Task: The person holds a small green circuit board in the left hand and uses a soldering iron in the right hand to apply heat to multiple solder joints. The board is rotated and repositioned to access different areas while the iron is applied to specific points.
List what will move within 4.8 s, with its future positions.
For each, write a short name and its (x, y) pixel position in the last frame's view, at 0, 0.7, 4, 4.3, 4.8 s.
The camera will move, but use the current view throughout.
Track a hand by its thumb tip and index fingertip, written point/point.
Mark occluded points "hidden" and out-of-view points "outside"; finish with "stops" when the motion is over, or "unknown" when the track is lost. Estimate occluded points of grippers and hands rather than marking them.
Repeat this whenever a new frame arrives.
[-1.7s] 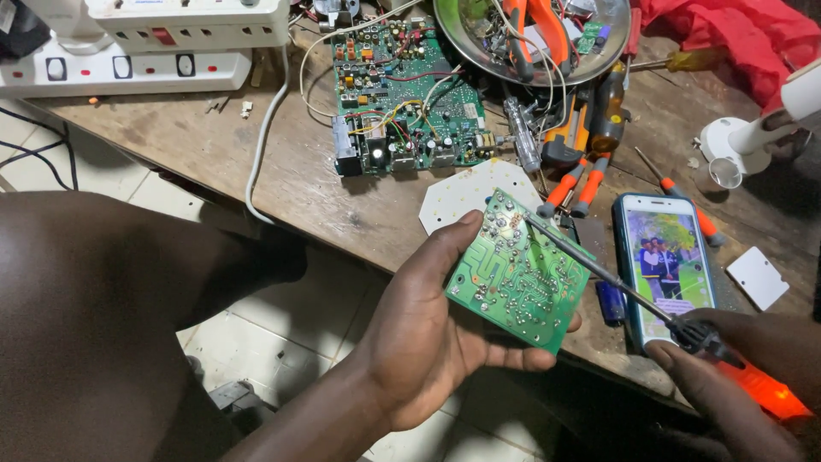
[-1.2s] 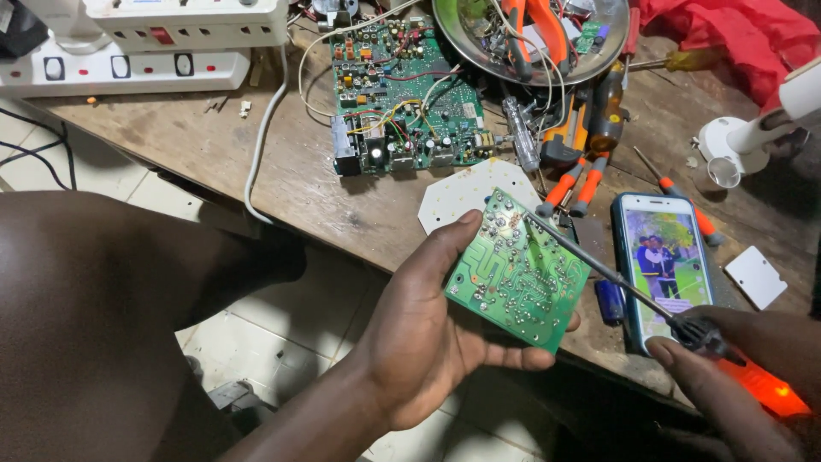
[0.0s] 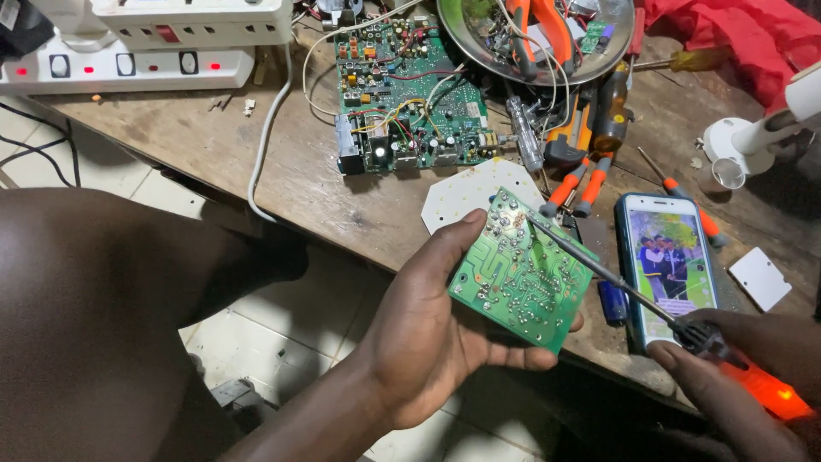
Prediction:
small green circuit board: (525, 271) (523, 271) (507, 252) (508, 253) (517, 254)
soldering iron with orange handle: (700, 339) (704, 338) (798, 337) (754, 356) (707, 359)
left hand: (479, 216)/(547, 230) (480, 216)/(548, 236) (448, 203)/(530, 212) (449, 205)/(530, 215) (458, 207)/(531, 214)
right hand: (645, 334)/(667, 318) (636, 347)/(655, 330) (763, 419)/(754, 366) (709, 366)/(705, 361) (654, 454)/(634, 339)

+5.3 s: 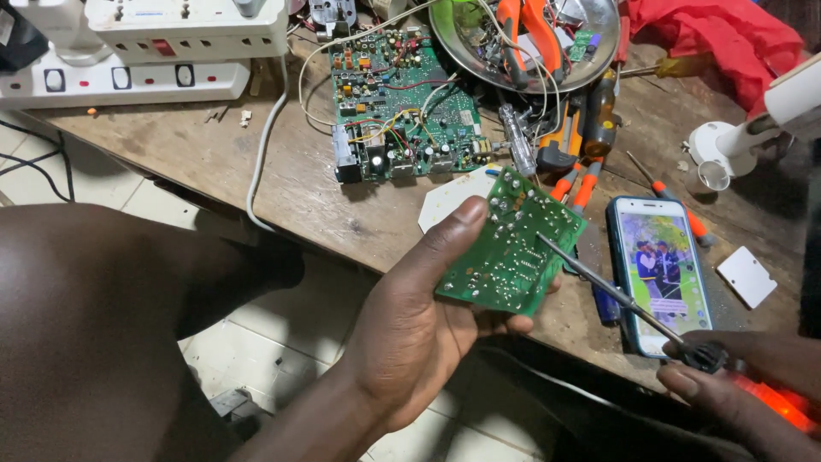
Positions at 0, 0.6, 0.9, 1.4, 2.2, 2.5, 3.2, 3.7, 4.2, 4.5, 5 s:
small green circuit board: (513, 246) (518, 251) (519, 249) (521, 255) (520, 255) (505, 243) (504, 237) (554, 254) (540, 252) (506, 230) (495, 219)
soldering iron with orange handle: (699, 353) (699, 358) (697, 357) (697, 358) (692, 363) (688, 347) (686, 344) (704, 339) (701, 333) (671, 327) (668, 329)
left hand: (478, 212)/(522, 204) (487, 226)/(539, 234) (488, 226)/(542, 234) (497, 234)/(555, 224) (503, 236)/(553, 231) (474, 207)/(535, 217) (466, 206)/(516, 202) (583, 319)/(548, 224) (573, 331)/(539, 228) (481, 223)/(509, 192) (441, 196)/(513, 177)
right hand: (676, 392)/(649, 361) (642, 353)/(632, 359) (639, 346)/(633, 352) (647, 349)/(650, 353) (656, 367)/(670, 347) (663, 408)/(640, 355) (661, 419)/(636, 352) (673, 356)/(661, 315) (670, 351)/(655, 309) (641, 352)/(630, 317) (638, 350)/(638, 312)

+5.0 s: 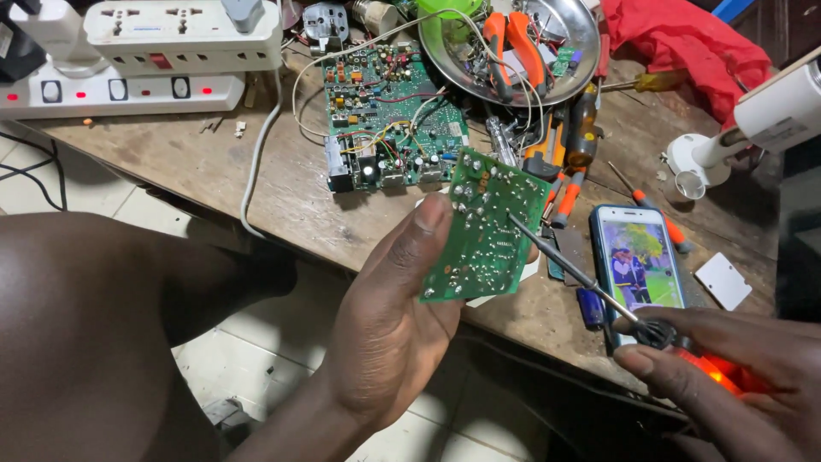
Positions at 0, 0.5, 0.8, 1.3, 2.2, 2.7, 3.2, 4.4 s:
left hand: (436, 207)/(504, 188) (467, 224)/(501, 196) (477, 233)/(503, 198) (473, 229)/(501, 189) (453, 216)/(471, 213) (441, 219)/(439, 157) (423, 201)/(429, 140) (467, 231)/(435, 134)
right hand: (627, 355)/(626, 317) (626, 350)/(629, 316) (624, 349)/(633, 315) (620, 346)/(624, 314) (622, 347)/(631, 311) (616, 343)/(614, 312) (611, 342)/(619, 308) (621, 351)/(625, 316)

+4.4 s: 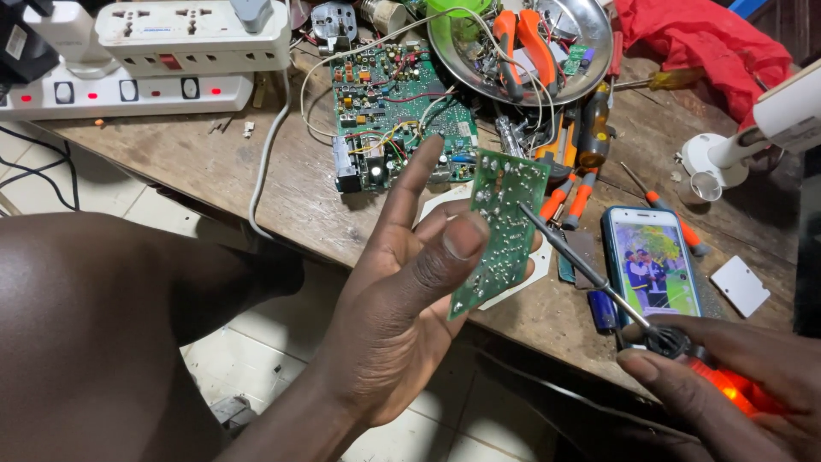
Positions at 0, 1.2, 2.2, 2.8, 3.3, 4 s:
soldering iron with orange handle: (666, 340) (675, 345) (660, 346) (664, 361) (671, 353) (664, 344)
left hand: (471, 237)/(440, 136) (485, 257)/(487, 160) (450, 220)/(503, 191) (478, 252)/(489, 178) (480, 248)/(495, 180) (426, 199)/(506, 176)
right hand: (630, 358)/(635, 321) (655, 373)/(650, 317) (627, 365)/(626, 342) (628, 374)/(624, 355) (611, 387)/(597, 341) (629, 361)/(634, 328)

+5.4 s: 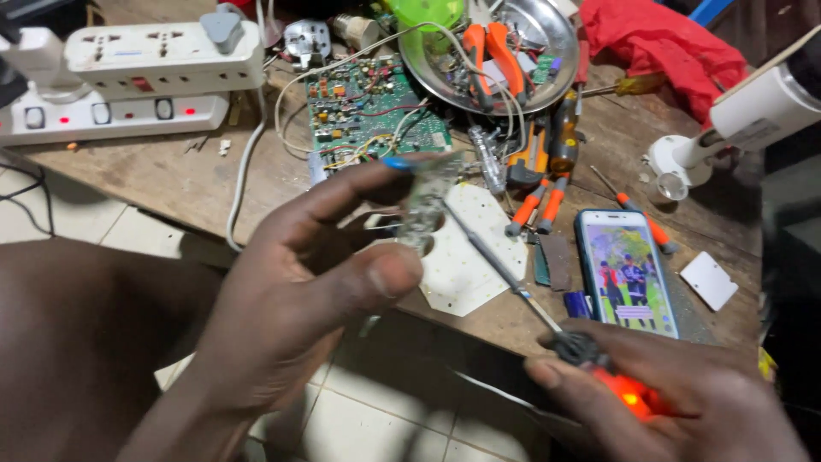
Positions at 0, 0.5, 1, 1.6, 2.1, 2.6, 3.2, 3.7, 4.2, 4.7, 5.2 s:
small green circuit board: (423, 216) (376, 224) (360, 227) (385, 234) (396, 232) (402, 226) (415, 205) (421, 211) (425, 212) stops
soldering iron with orange handle: (572, 345) (527, 352) (520, 346) (539, 345) (538, 350) (545, 337) (550, 325) (551, 324) (555, 326) (559, 324) (563, 324)
left hand: (401, 266)/(409, 175) (347, 249)/(392, 174) (328, 252)/(373, 179) (359, 250)/(372, 180) (372, 250)/(395, 182) (378, 239)/(407, 179) (354, 188)/(416, 167) (379, 205)/(430, 178) (384, 212)/(424, 164) (384, 215)/(396, 170) (393, 216)/(415, 168)
right hand: (546, 375)/(564, 325) (498, 363)/(522, 371) (490, 364)/(515, 372) (509, 370)/(522, 357) (509, 371)/(507, 388) (520, 369)/(542, 330) (525, 355)/(545, 318) (529, 353)/(557, 314) (535, 354)/(556, 321) (539, 350)/(565, 318) (539, 347)/(564, 313)

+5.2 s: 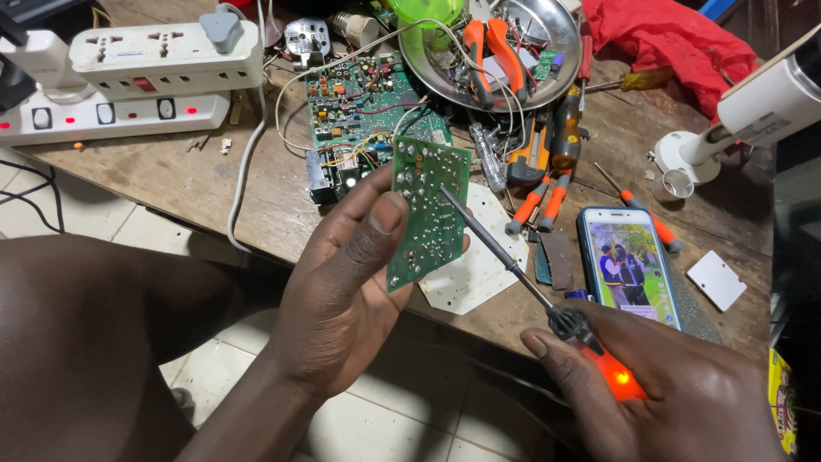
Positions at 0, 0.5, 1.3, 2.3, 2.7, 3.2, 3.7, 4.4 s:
small green circuit board: (430, 209) (431, 210) (439, 210) (449, 222) (446, 225) (449, 228) (442, 218) (441, 217)
soldering iron with orange handle: (567, 322) (569, 321) (576, 330) (586, 335) (588, 332) (592, 334) (588, 329) (585, 325)
left hand: (392, 211)/(416, 164) (395, 212)/(415, 165) (438, 244)/(433, 172) (462, 264)/(442, 186) (464, 272)/(446, 179) (473, 285)/(453, 178) (448, 253)/(448, 181) (406, 222)/(421, 186)
right hand: (542, 345)/(568, 311) (545, 346)/(570, 307) (553, 336)/(574, 308) (564, 359)/(578, 318) (565, 351)/(579, 313) stops

